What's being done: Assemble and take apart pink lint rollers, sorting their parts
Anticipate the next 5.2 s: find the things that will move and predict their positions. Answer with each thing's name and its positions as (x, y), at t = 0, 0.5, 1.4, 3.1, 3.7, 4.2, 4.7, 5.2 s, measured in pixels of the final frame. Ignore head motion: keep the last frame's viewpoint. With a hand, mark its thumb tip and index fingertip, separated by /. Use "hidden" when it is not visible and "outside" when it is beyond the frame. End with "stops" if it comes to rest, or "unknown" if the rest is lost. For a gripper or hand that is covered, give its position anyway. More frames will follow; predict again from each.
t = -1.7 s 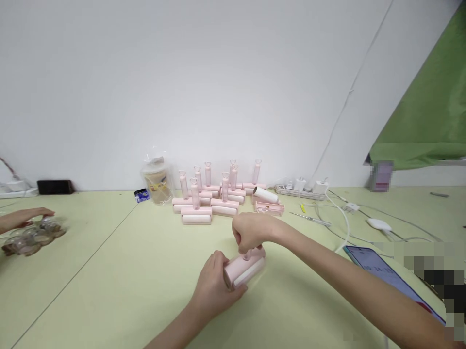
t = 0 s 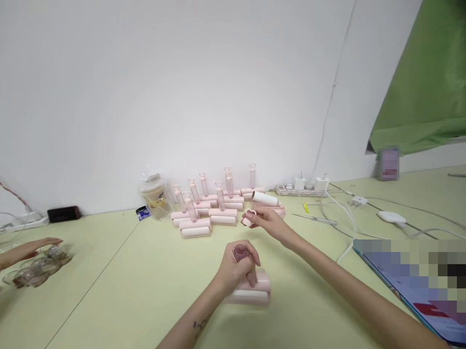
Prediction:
pink lint roller head with white roll and cover: (249, 289) (252, 293) (248, 292) hidden (230, 228) stops
clear pink roller handle: (242, 258) (242, 256) (244, 269) hidden (228, 209) stops
pink heart-shaped handle cap: (249, 218) (241, 241) (240, 241) hidden (227, 193) stops
white lint paper roll: (265, 199) (265, 199) (265, 199) (267, 209) (250, 262) (239, 262) (257, 243) (258, 244)
pink roller frame: (273, 209) (273, 209) (273, 209) (276, 225) (265, 291) (259, 300) stops
translucent pink roller cover: hidden hidden hidden hidden hidden (231, 280) (223, 261) (258, 251)
clear pink roller handle: hidden hidden hidden (278, 232) (269, 307) (259, 321) stops
left hand: (253, 264)/(256, 264) (256, 254)/(249, 263) (244, 243)/(248, 249) unknown
right hand: (247, 215)/(244, 223) (239, 237)/(238, 249) (232, 250)/(234, 251) (270, 231)/(267, 205) (268, 315)/(248, 255) (238, 273)/(231, 251) (257, 246)/(257, 232) (263, 227)/(244, 233)

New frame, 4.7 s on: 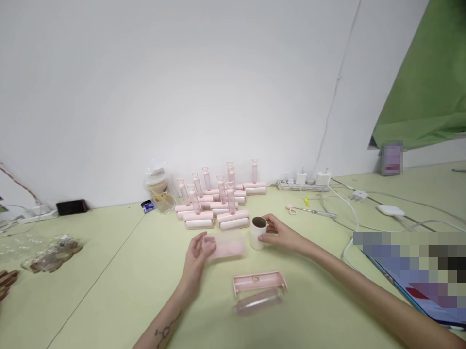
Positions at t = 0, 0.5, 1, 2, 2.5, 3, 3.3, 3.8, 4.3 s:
white lint paper roll: (258, 233) (259, 233) (260, 232) (256, 235) (261, 222) (237, 228) (232, 229) (232, 231) (231, 223)
translucent pink roller cover: (226, 248) (259, 237) (224, 236) (236, 253) (237, 255) (242, 255) stops
round pink roll end cap: hidden hidden (265, 218) (255, 222) (266, 205) (229, 208) hidden hidden hidden
round pink roll end cap: hidden hidden (285, 233) hidden hidden (271, 209) (250, 218) (233, 235) hidden
left hand: (214, 244)/(208, 233) (261, 206)/(252, 221) (213, 214)/(217, 221) (222, 259)/(223, 242) (224, 243)/(219, 222) (239, 210)/(235, 211) (227, 210)/(229, 213) stops
right hand: (259, 235)/(259, 223) (265, 215)/(246, 221) (264, 212)/(257, 213) (260, 231)/(250, 224) (265, 214)/(264, 199) (265, 190)/(258, 193) (247, 210)/(244, 203) (235, 230)/(226, 228) (233, 240)/(224, 232)

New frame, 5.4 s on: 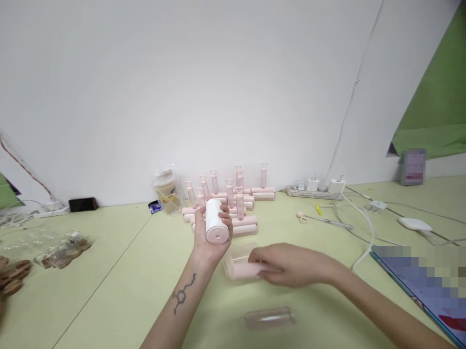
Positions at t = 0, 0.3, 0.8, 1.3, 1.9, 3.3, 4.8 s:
white lint paper roll: (216, 220) (232, 229) (247, 241) (252, 240) (237, 280) (242, 337) (247, 268)
pink roller frame: (251, 269) (268, 221) (261, 237) (263, 235) (250, 288) (264, 342) (247, 257)
translucent pink roller cover: (253, 266) (253, 266) (253, 266) (253, 266) (253, 266) (253, 266) (251, 278)
round pink roll end cap: (218, 235) (241, 247) (257, 262) (261, 265) hidden hidden hidden
left hand: (211, 206)/(219, 205) (220, 212)/(232, 214) (236, 219)/(250, 222) (251, 218)/(245, 212) (262, 305)/(250, 260) outside/(258, 322) (241, 285)/(236, 256)
right hand: (266, 272)/(258, 272) (264, 216)/(260, 215) (259, 222)/(254, 227) (263, 222)/(257, 224) (260, 280)/(259, 273) outside/(281, 347) (252, 260)/(240, 251)

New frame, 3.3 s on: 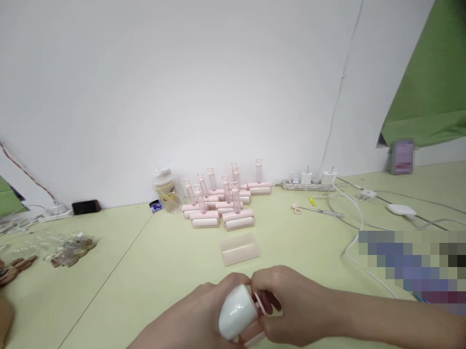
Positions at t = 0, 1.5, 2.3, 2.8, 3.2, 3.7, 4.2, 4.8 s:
white lint paper roll: (237, 312) (243, 255) (246, 265) (265, 286) stops
pink roller frame: (256, 315) (243, 246) (247, 253) (264, 273) stops
translucent pink roller cover: (240, 250) (247, 265) (245, 269) (264, 288) stops
clear pink roller handle: (263, 297) (263, 297) (258, 297) (274, 248) (274, 250) (263, 249) (263, 263) (258, 255)
left hand: outside/(252, 298) (239, 272)/(233, 247) (237, 273)/(232, 249) (251, 296)/(248, 264) stops
right hand: (270, 327)/(271, 318) (247, 248)/(236, 241) (270, 309)/(269, 299) (283, 252)/(273, 245) (289, 258)/(278, 259) (273, 262)/(263, 257) (284, 261)/(270, 279) (255, 224)/(264, 245)

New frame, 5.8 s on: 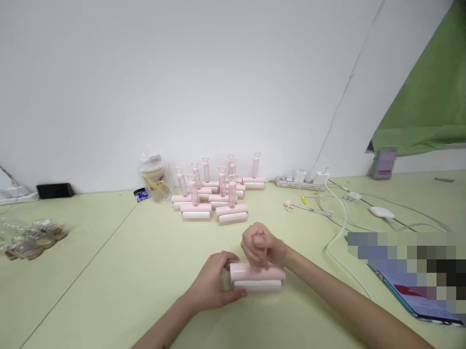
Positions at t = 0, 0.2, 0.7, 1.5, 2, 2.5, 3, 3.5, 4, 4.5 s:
white lint paper roll: (258, 285) (253, 279) (251, 280) (263, 288) (266, 285) (267, 282) (267, 283) (252, 284) (275, 223) (255, 190)
pink roller frame: (257, 272) (252, 267) (250, 267) (266, 273) (268, 269) (268, 270) (267, 270) (256, 271) (275, 214) (256, 185)
translucent pink roller cover: (258, 289) (253, 283) (251, 284) (264, 294) (266, 291) (267, 287) (267, 289) (251, 289) (274, 226) (254, 193)
clear pink roller handle: (258, 250) (254, 250) (250, 251) (262, 256) (258, 253) (261, 253) (260, 254) (256, 252) (278, 200) (259, 173)
pink heart-shaped handle cap: (288, 206) (284, 206) (278, 207) (265, 212) (263, 230) (263, 229) (261, 230) (257, 232) (282, 183) (261, 159)
left hand: (241, 295)/(238, 263) (236, 289)/(235, 261) (234, 292)/(233, 260) (274, 238)/(268, 245) (244, 227)/(263, 253) (257, 230)/(263, 245) (258, 226)/(259, 247) (249, 224)/(268, 254) (196, 217)/(179, 202) (202, 220)/(191, 205)
right hand: (253, 237)/(257, 252) (261, 202)/(256, 201) (279, 214)/(272, 213) (258, 207)/(257, 213) (259, 232)/(252, 231) (256, 235)/(254, 240) (256, 239)/(255, 243) (264, 286)/(248, 229) (277, 220)/(274, 214) (253, 187)/(255, 179)

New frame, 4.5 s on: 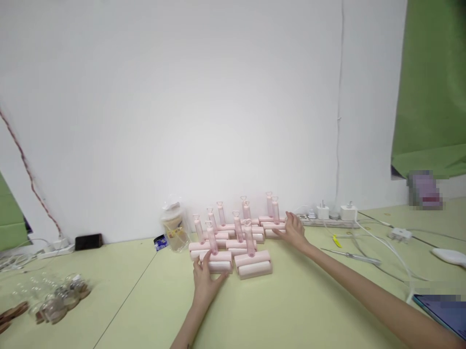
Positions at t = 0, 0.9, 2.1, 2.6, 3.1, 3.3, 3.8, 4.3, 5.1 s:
pink lint roller head with white roll and cover: (253, 264) (253, 264) (253, 264) (253, 264) (253, 264) (253, 264) (253, 264) (259, 252) (259, 246)
clear pink roller handle: (250, 242) (250, 242) (250, 242) (250, 242) (250, 242) (250, 242) (250, 242) (256, 231) (257, 226)
pink heart-shaped handle cap: (248, 223) (248, 223) (248, 223) (248, 223) (248, 223) (248, 223) (248, 223) (254, 215) (256, 211)
assembled pink lint roller: (216, 260) (206, 242) (224, 248) (224, 250) (224, 249) (225, 247) (225, 238) stops
assembled pink lint roller: (202, 247) (202, 247) (223, 234) (222, 237) (221, 236) (222, 235) (223, 229) stops
left hand: (222, 272)/(209, 253) (211, 238)/(201, 234) (215, 227)/(213, 225) (216, 226)/(215, 225) (211, 229)/(202, 224) (226, 251)/(205, 229) (228, 242)/(208, 226) (257, 256)/(255, 244) (240, 252)/(227, 239)
right hand: (273, 228)/(273, 219) (288, 234)/(293, 219) (270, 218)/(267, 215) (298, 190)/(292, 186) (286, 237)/(287, 210) (289, 250)/(290, 222) (282, 240)/(281, 219) (279, 230)/(277, 224) (292, 213)/(282, 211)

